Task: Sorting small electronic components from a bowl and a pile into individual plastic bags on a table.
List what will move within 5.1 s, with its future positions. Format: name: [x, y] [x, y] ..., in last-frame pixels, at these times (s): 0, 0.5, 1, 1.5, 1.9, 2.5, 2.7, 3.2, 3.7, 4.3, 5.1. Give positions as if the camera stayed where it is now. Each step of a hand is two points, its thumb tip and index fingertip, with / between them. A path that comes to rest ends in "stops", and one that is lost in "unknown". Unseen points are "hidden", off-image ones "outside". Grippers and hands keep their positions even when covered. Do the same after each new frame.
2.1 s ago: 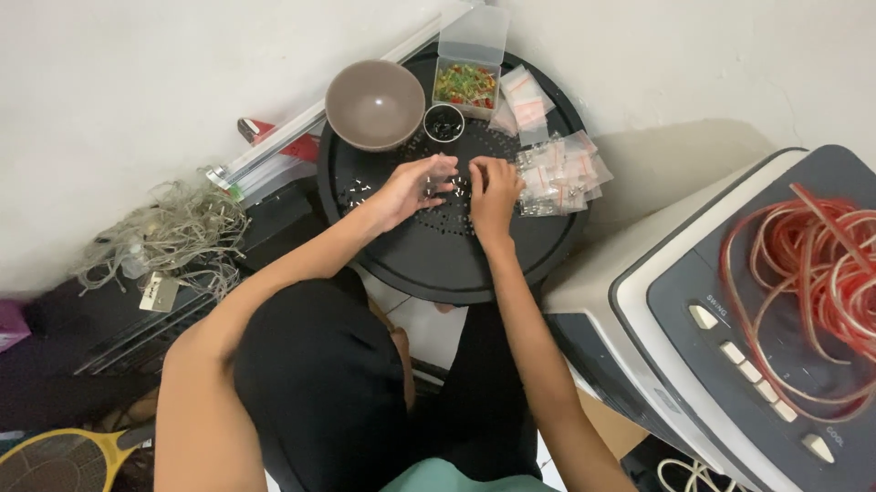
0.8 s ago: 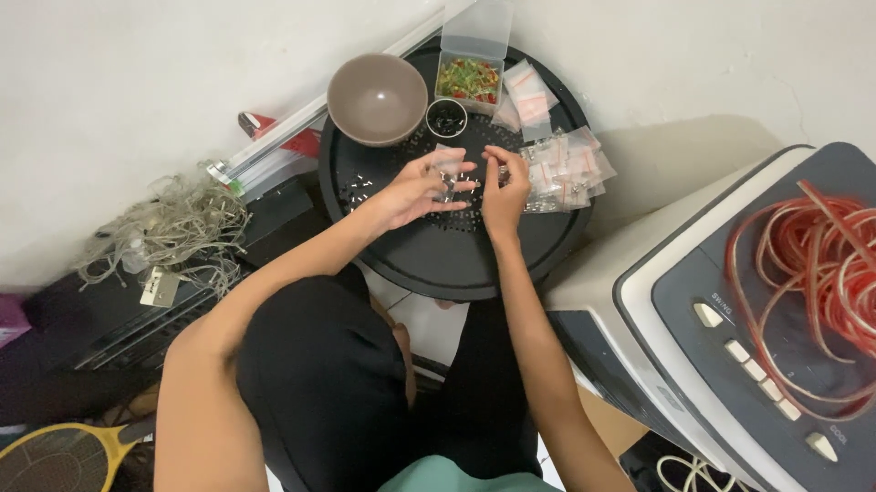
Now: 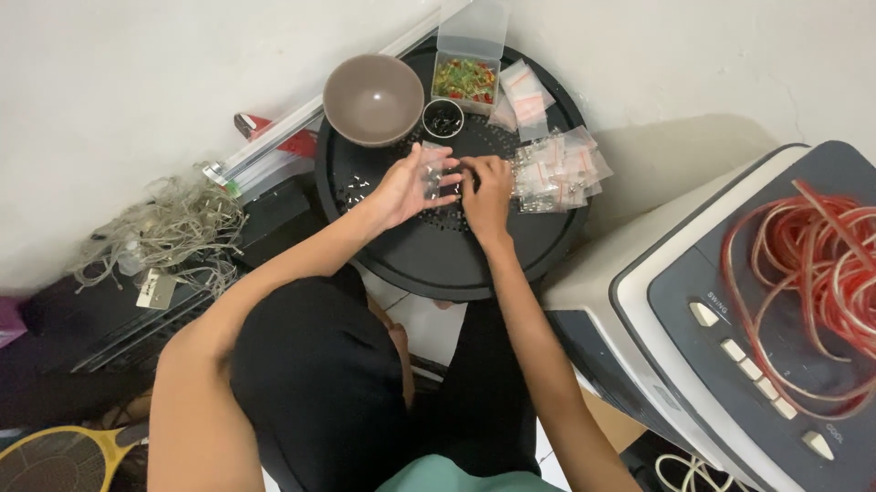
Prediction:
tiny black electronic component: hidden [455, 176] [460, 157] [451, 160] hidden hidden hidden hidden hidden hidden hidden
tiny black electronic component: hidden hidden hidden hidden hidden hidden [469, 180] [473, 163] [453, 162] hidden hidden
left hand: [418, 141]/[450, 149] [419, 138]/[444, 147] [437, 149]/[452, 161] [443, 154]/[455, 168] [430, 142]/[452, 164] [414, 128]/[441, 136] [416, 131]/[440, 139] [437, 146]/[451, 155] [446, 158]/[459, 173] [413, 138]/[448, 153] [427, 143]/[447, 159]
right hand: [467, 170]/[460, 163] [451, 174]/[458, 177] [465, 157]/[469, 157] [461, 160]/[451, 157] [488, 161]/[479, 152] [470, 189]/[474, 180] [471, 186]/[473, 178] [477, 169]/[478, 159] [458, 165]/[456, 153] [460, 184]/[459, 176] [466, 178]/[466, 175]

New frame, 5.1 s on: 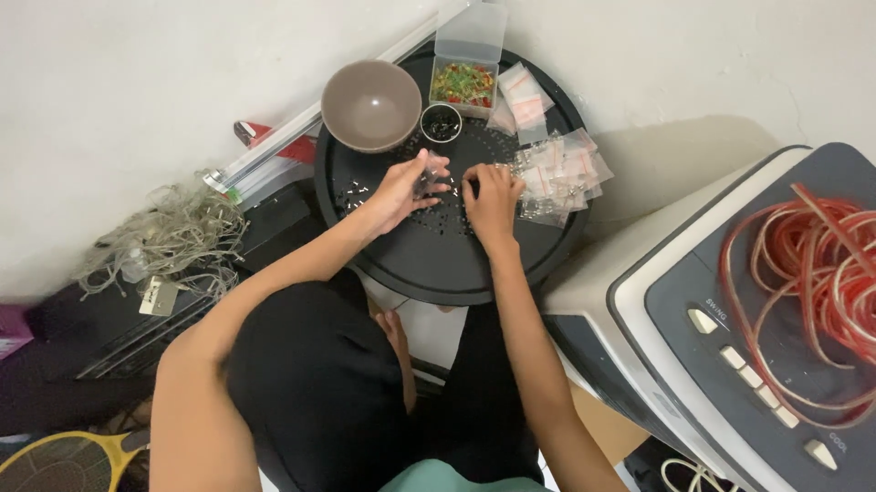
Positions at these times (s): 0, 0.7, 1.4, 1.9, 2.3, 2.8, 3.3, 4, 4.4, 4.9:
small clear zip bag: [427, 176] [438, 185] [424, 170] [422, 171] [430, 177] [438, 182] [446, 187] [436, 183] [442, 186] [446, 191]
tiny black electronic component: hidden hidden hidden [459, 176] [477, 162] [477, 160] [461, 166] hidden hidden hidden
left hand: [425, 148]/[446, 163] [442, 158]/[455, 175] [419, 141]/[443, 153] [418, 142]/[442, 154] [430, 147]/[451, 160] [441, 152]/[461, 168] [448, 161]/[466, 175] [435, 151]/[457, 162] [444, 160]/[463, 168] [448, 166]/[463, 174]
right hand: [466, 182]/[465, 179] [459, 165]/[460, 160] [456, 181]/[457, 176] [458, 179]/[465, 178] [481, 166]/[481, 165] [480, 160]/[477, 157] [469, 165]/[460, 159] [453, 193]/[461, 193] [469, 168]/[472, 169] [470, 165]/[467, 162]

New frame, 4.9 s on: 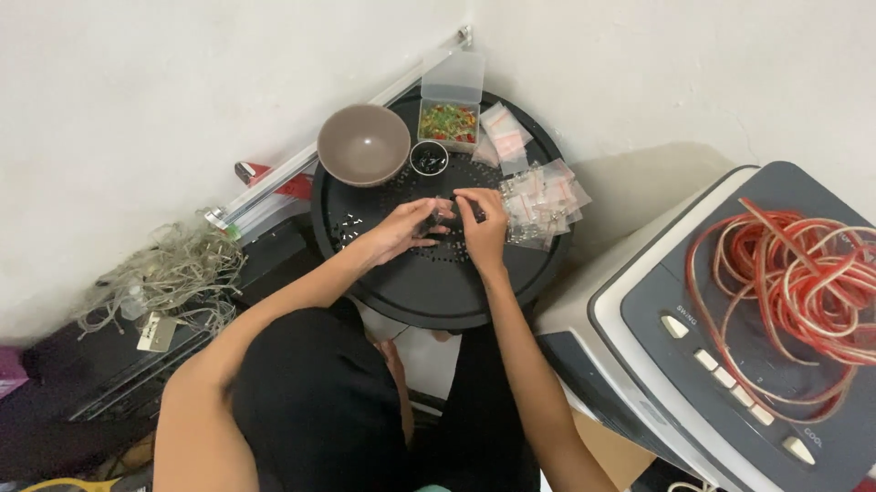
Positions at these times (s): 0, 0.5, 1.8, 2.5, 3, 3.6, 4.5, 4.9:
small clear zip bag: [435, 220] [436, 220] [441, 220] [457, 192] [453, 200] [455, 190] [437, 191] [428, 163]
left hand: [436, 197]/[451, 204] [439, 200]/[450, 204] [446, 191]/[454, 205] [465, 171]/[476, 179] [460, 178]/[467, 195] [458, 167]/[469, 180] [432, 158]/[457, 171] [434, 141]/[445, 140]
right hand: [457, 195]/[453, 192] [454, 198]/[461, 187] [471, 198]/[463, 196] [481, 201]/[470, 199] [487, 203]/[475, 200] [473, 203]/[468, 206] [463, 203]/[461, 209] [462, 203]/[457, 208]

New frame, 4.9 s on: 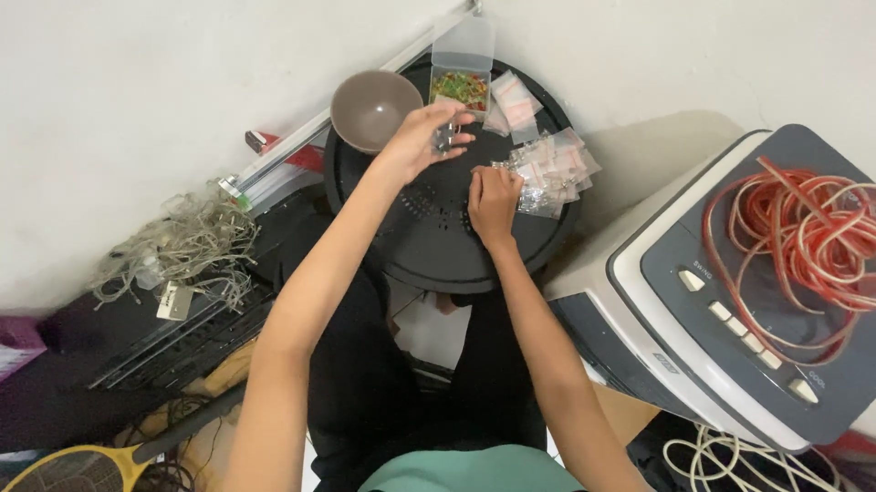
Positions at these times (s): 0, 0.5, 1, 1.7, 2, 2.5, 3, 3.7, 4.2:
small clear zip bag: [445, 130] [465, 133] [467, 132] [476, 157] [480, 166] [479, 168] stops
left hand: [453, 106]/[462, 106] [461, 107]/[482, 113] [460, 112]/[480, 115] [477, 150]/[481, 144] [479, 156]/[487, 155] [481, 150]/[488, 150] [480, 149]/[481, 148] [477, 151]/[477, 150] [482, 158]/[481, 157]
right hand: [478, 171]/[472, 176] [486, 155]/[477, 153] [483, 163]/[476, 163] [485, 153]/[485, 152] [484, 159]/[487, 156] [494, 158]/[493, 157] [490, 156]/[492, 157] [489, 159]/[489, 159] [485, 157]/[484, 159]

